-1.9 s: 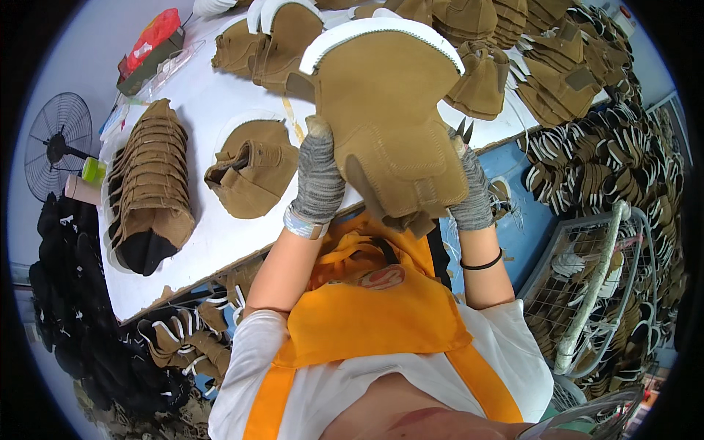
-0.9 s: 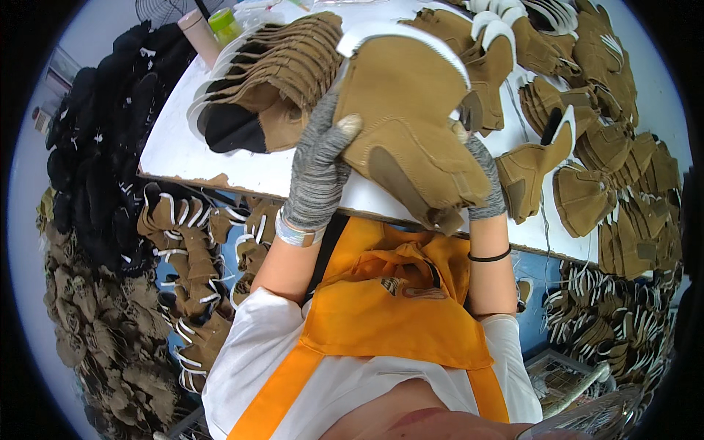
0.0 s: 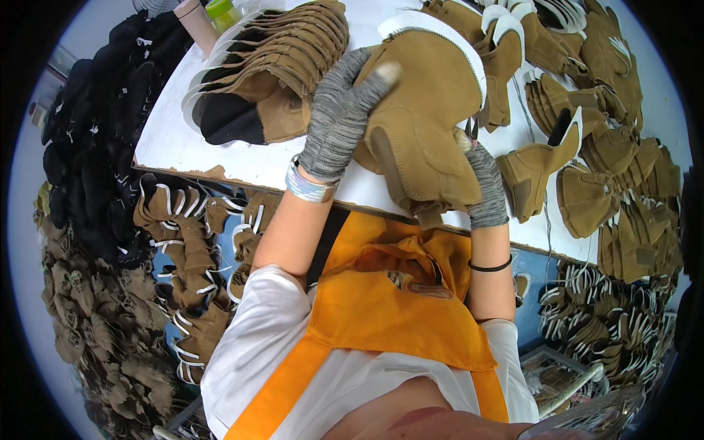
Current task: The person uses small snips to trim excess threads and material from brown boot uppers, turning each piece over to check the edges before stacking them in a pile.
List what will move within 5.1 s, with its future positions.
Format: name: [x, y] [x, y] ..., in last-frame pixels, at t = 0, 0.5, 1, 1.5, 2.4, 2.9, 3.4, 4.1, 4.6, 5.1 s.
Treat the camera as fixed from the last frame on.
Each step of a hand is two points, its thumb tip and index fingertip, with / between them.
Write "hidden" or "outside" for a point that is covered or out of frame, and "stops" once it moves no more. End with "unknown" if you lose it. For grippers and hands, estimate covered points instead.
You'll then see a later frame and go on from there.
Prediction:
brown boot upper with white edge and snap pocket: [424, 119] [391, 105] [389, 119] [420, 127] [405, 116] [409, 116] [412, 124] [417, 126] stops
small pink-handled thread snips: [473, 132] [491, 117] [461, 117] [458, 132] [435, 118] [446, 113] [501, 171] [545, 234] [538, 221] [571, 209]
left hand: [389, 67]/[390, 59] [332, 61]/[349, 59] [326, 84]/[344, 79] [432, 113]/[426, 86] [404, 70]/[404, 73] [405, 69]/[404, 74] [369, 60]/[394, 52] [376, 129]/[380, 121] [504, 175]/[502, 127] [508, 137]/[509, 137]
right hand: [454, 133]/[441, 127] [472, 121]/[465, 133] [449, 118]/[449, 125] [445, 134]/[439, 144] [432, 130]/[436, 113] [446, 122]/[447, 109] [531, 208]/[528, 205] [530, 225]/[536, 223] [526, 213]/[535, 212] [562, 199]/[551, 193]

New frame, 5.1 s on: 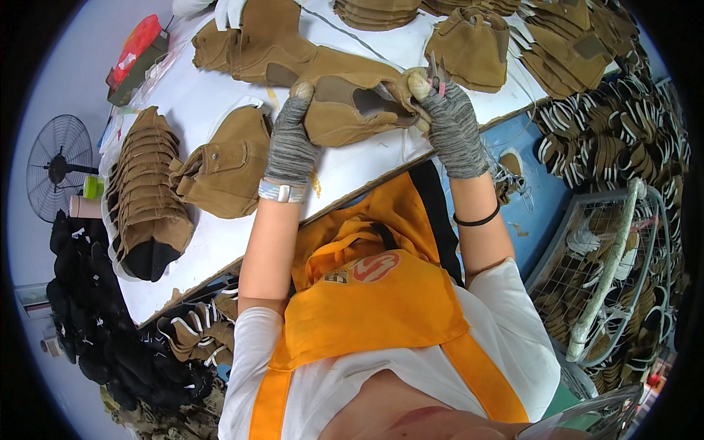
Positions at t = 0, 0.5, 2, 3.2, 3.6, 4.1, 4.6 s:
brown boot upper with white edge: [354, 99] [320, 73] [315, 105] [356, 140] [350, 139] [329, 116] [337, 135]
small pink-handled thread snips: [438, 77] [421, 126] hidden [435, 195] [444, 142] [459, 163] [493, 162]
left hand: [303, 88]/[319, 80] [304, 106]/[290, 76] [255, 129]/[285, 108] [304, 171]/[303, 142] [284, 166]/[312, 135] [275, 145]/[307, 121] [275, 146]/[325, 123]
right hand: [414, 79]/[405, 83] [422, 109]/[407, 134] [367, 224]/[361, 211] [425, 192]/[418, 161] [429, 144]/[410, 135] [423, 158]/[438, 124] [400, 169]/[395, 158]

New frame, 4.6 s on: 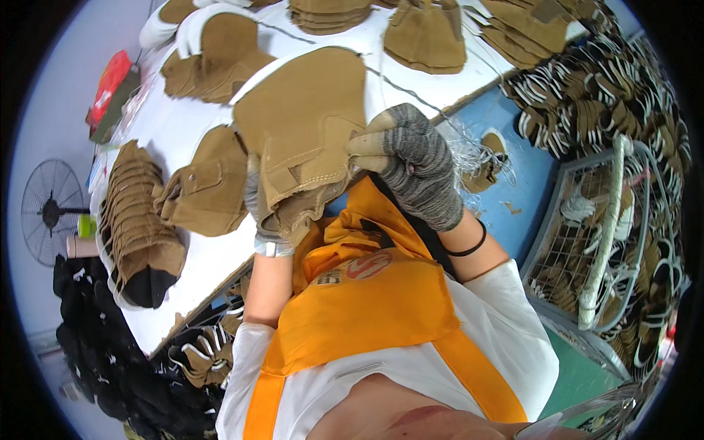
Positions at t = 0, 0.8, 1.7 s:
brown boot upper with white edge: [303, 137] [295, 121] [302, 119]
small pink-handled thread snips: [461, 139] [502, 135] [400, 157]
left hand: [248, 158]/[294, 128] [238, 154]/[278, 123] [247, 149]/[286, 119]
right hand: [364, 159]/[357, 150] [476, 116]/[491, 103] [366, 145]/[348, 123]

